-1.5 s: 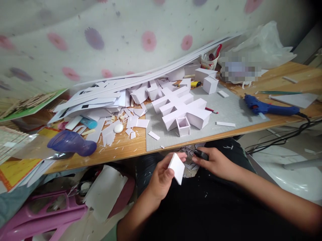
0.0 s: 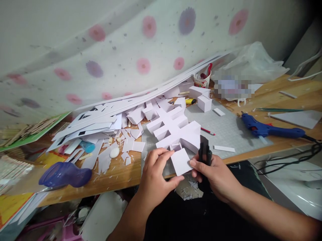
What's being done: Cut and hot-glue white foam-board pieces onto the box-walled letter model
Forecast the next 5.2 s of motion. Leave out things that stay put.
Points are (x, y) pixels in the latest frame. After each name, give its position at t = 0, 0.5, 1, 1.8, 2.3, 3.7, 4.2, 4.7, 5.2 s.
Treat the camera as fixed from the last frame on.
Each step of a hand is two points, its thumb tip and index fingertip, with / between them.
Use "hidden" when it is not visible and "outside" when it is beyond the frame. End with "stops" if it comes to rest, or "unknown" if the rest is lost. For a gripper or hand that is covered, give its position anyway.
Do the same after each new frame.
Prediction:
white foam-board square: (181, 162) (177, 151) (178, 151) (174, 151) (150, 145) (148, 163) stops
black utility knife: (204, 159) (201, 154) (199, 154) (205, 153) (224, 129) (195, 131) stops
blue hot glue gun: (267, 130) (267, 130) (267, 130) (267, 130) (267, 130) (192, 142) (202, 139) (201, 142) (209, 150)
left hand: (178, 174)/(174, 153) (172, 161)/(172, 145) (173, 161)/(173, 144) (169, 160)/(167, 144) (150, 153)/(150, 143) (145, 176)/(147, 161) stops
right hand: (189, 161)/(192, 167) (189, 157)/(192, 164) (189, 158)/(192, 164) (195, 158)/(196, 163) (226, 129)/(224, 115) (190, 154)/(199, 156) (200, 153)/(203, 149) (199, 153)/(197, 145) (208, 163)/(202, 155)

